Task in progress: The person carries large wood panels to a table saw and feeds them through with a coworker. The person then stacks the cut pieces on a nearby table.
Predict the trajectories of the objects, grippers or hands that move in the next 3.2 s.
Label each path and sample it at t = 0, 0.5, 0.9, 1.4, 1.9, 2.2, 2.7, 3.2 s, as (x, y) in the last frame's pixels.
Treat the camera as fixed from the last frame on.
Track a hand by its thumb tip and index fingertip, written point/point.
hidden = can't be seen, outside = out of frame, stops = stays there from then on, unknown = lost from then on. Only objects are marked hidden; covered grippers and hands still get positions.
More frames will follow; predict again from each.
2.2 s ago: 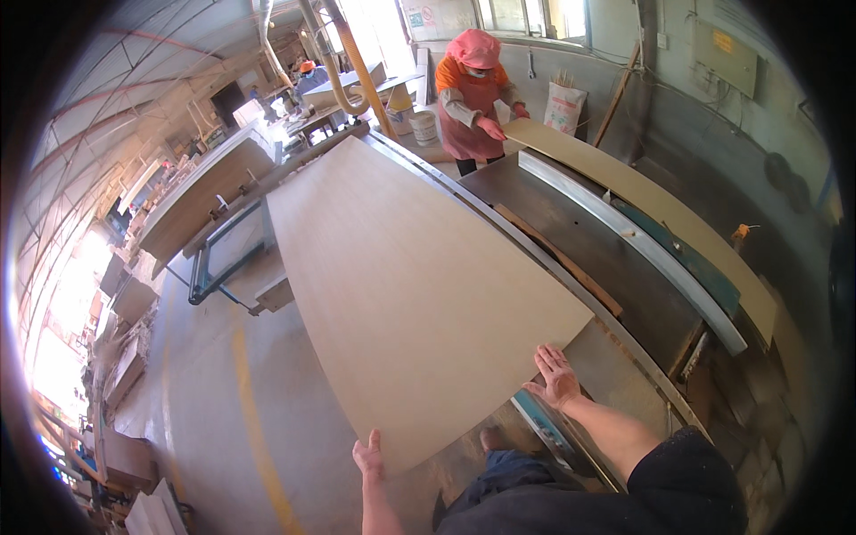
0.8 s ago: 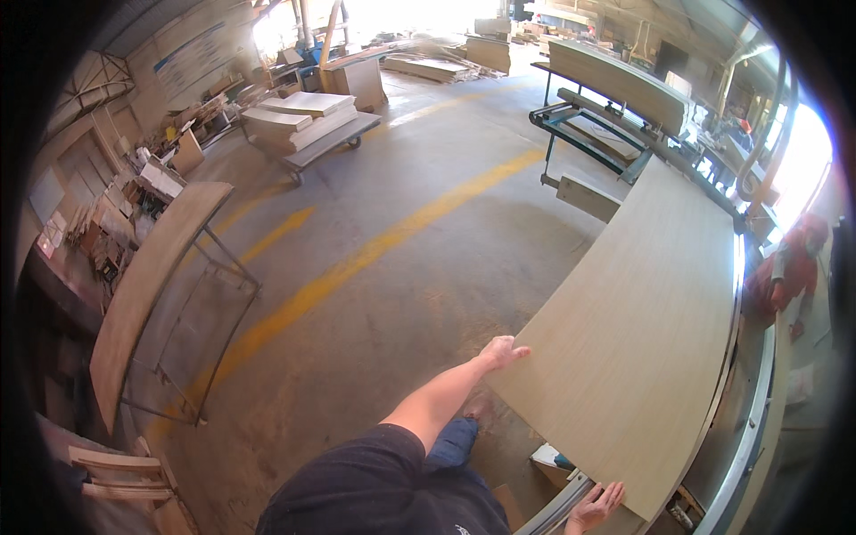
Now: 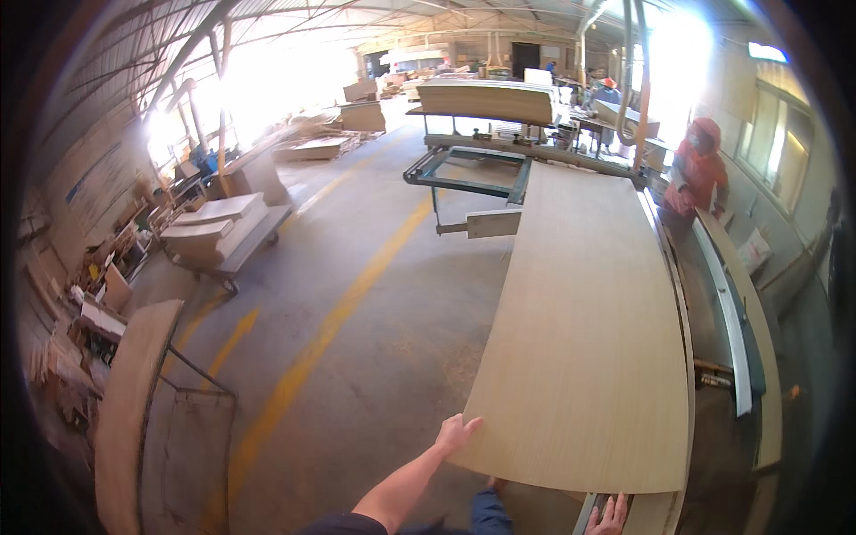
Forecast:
large light wood panel: (591, 321) (578, 359) (589, 415) (599, 487) (570, 508) (564, 526) outside outside
sliding saw carriage with teal frame: (502, 174) (499, 239) (477, 389) outside outside stops
left hand: (480, 419)/(464, 423) (451, 463)/(434, 465) (443, 499)/(433, 496) outside (458, 512)/(450, 513) (454, 471)/(454, 470) (418, 516)/(422, 513) outside
right hand: (600, 509)/(614, 495) outside outside outside outside outside unknown

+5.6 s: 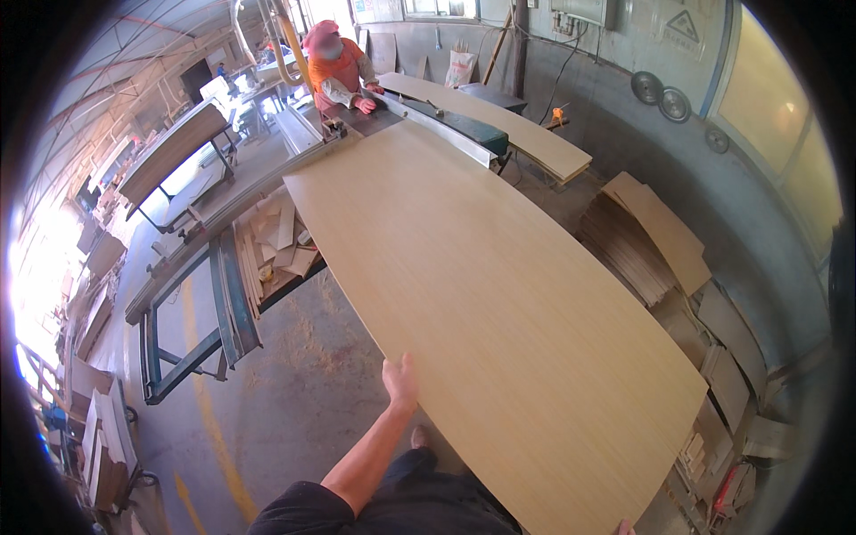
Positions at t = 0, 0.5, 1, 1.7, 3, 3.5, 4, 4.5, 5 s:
large light wood panel: (488, 301) (488, 293) (484, 293) (479, 291) (462, 278) (448, 261) (422, 250) (409, 235) (394, 224)
left hand: (408, 352)/(404, 354) (409, 348)/(407, 349) (404, 350)/(390, 348) (407, 349)/(380, 337) (371, 308)/(348, 307) (416, 391)/(421, 402) (445, 421)/(446, 420) (410, 383)/(409, 389) (397, 364)/(380, 366)

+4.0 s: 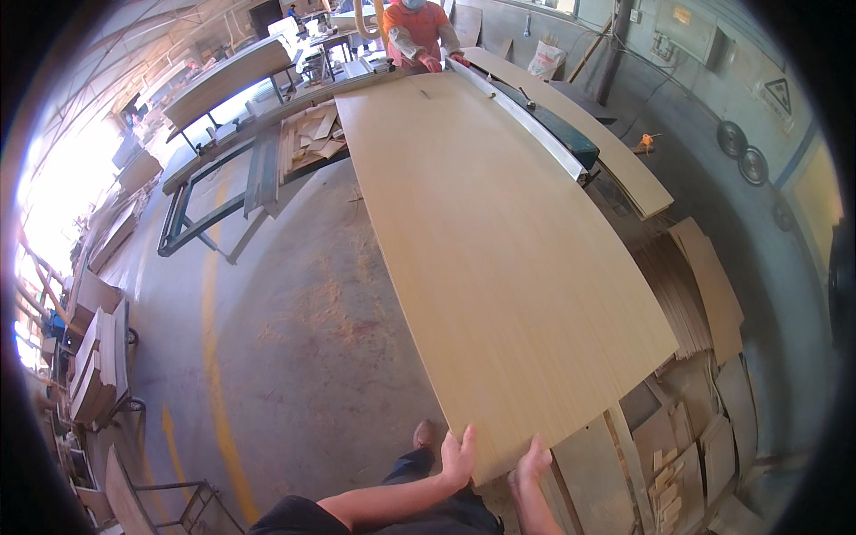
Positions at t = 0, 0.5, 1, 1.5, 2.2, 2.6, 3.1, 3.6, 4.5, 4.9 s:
large light wood panel: (488, 241) (479, 221) (463, 205) (450, 188) (430, 153) (422, 142) (412, 125) (397, 112) (378, 104) (375, 98)
sliding saw carriage with teal frame: (254, 171) (254, 171) (254, 171) (256, 88) (293, 63) (337, 33) (345, 18) (338, 15) (328, 26) (328, 26)
left hand: (470, 428)/(470, 426) (443, 380)/(439, 385) (435, 357)/(415, 355) (421, 332)/(402, 329) (392, 269)/(362, 258) (465, 252)/(460, 231) (447, 216)/(444, 199) (428, 182)/(425, 169) (404, 136)/(408, 130) (399, 122)/(403, 119)
right hand: (538, 433)/(528, 438) (578, 392)/(579, 383) (562, 361)/(563, 353) (549, 336)/(549, 328) (516, 277)/(516, 271) (488, 246)/(488, 239) (524, 191)/(524, 183) (520, 168)/(513, 160) (487, 126)/(475, 123) (478, 116)/(467, 114)

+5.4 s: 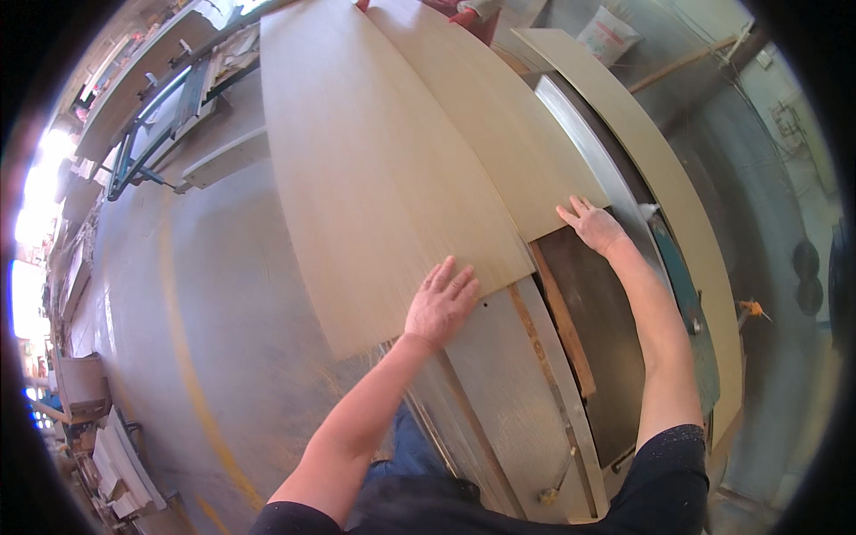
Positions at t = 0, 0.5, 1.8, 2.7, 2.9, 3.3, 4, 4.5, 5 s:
large light wood panel: (381, 174) (362, 139) (307, 142) (308, 194) (313, 210) (325, 235) (364, 335) (385, 391) (423, 464)
narrow light wood strip: (488, 107) (470, 43) (655, 167) stops
sliding saw carriage with teal frame: (187, 100) (161, 83) (87, 158) (90, 188) (91, 197) (88, 223) (95, 394) (132, 491) outside
left hand: (470, 301)/(474, 282) (467, 277)/(469, 261) (314, 309)/(313, 317) (316, 349)/(315, 353) (322, 361)/(321, 364) (340, 382)/(335, 385) (380, 454)/(373, 453) (398, 488)/(392, 483) (406, 509)/(400, 504)
right hand: (580, 222)/(559, 207) (569, 139)/(558, 119) (441, 353)/(457, 328) (456, 359)/(464, 346) (465, 367)/(471, 354) (481, 385)/(484, 375) (515, 454)/(518, 446) (525, 488)/(529, 481) (527, 516)/(536, 510)

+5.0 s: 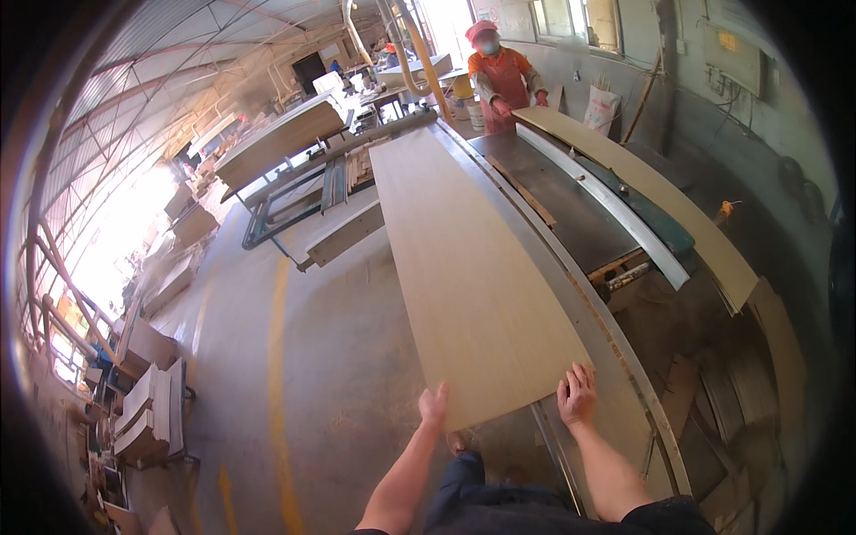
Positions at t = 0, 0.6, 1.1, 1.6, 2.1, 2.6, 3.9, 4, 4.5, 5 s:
large light wood panel: (461, 267) (495, 304) (516, 349) (554, 408) (587, 435) (590, 435) (674, 430) (675, 427) (684, 424) (681, 413)
sliding saw carriage with teal frame: (328, 185) (300, 226) (301, 293) (334, 366) stops
left hand: (444, 383)/(440, 391) (508, 439)/(505, 438) (529, 493)/(528, 488) outside/(558, 531) (591, 524)/(590, 520) (510, 424)/(506, 428) (614, 437)/(599, 446) (615, 433)/(598, 438) (606, 415)/(589, 402) (613, 401)/(590, 385)
right hand: (563, 382)/(570, 370) (597, 470)/(605, 462) (613, 515)/(621, 507) (639, 524)/(625, 527) (683, 533)/(677, 530) outside unknown

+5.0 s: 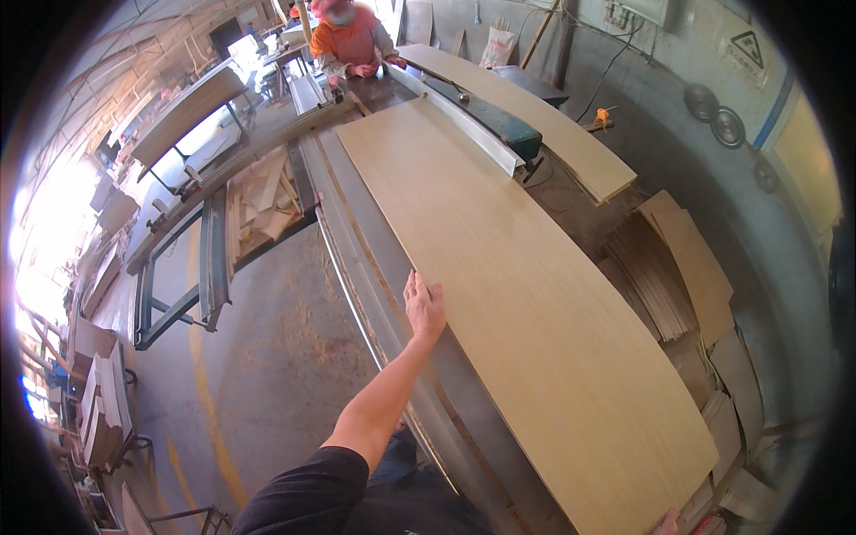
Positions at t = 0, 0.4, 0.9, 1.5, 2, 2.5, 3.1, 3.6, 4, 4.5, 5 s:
large light wood panel: (515, 294) (505, 284) (495, 281) (491, 275) (483, 269) (474, 261) (472, 261) (469, 252) (471, 245) (467, 239) (459, 229)
left hand: (437, 284)/(415, 272) (438, 291)/(413, 275) (437, 288)/(410, 271) (431, 282)/(405, 265) (420, 268)/(396, 252) (411, 260)/(390, 246) (449, 332)/(429, 315) (443, 312)/(421, 299) (435, 296)/(419, 281) (423, 275)/(410, 263) (413, 257)/(400, 247)
right hand: (665, 492)/(658, 492) (659, 492)/(652, 494) (651, 494)/(644, 497) (644, 491)/(637, 493) (635, 482)/(629, 486) (625, 477)/(619, 482) (614, 464)/(608, 467) (613, 444)/(600, 445) (607, 432)/(595, 437) (600, 416)/(589, 422) (592, 398)/(581, 405)

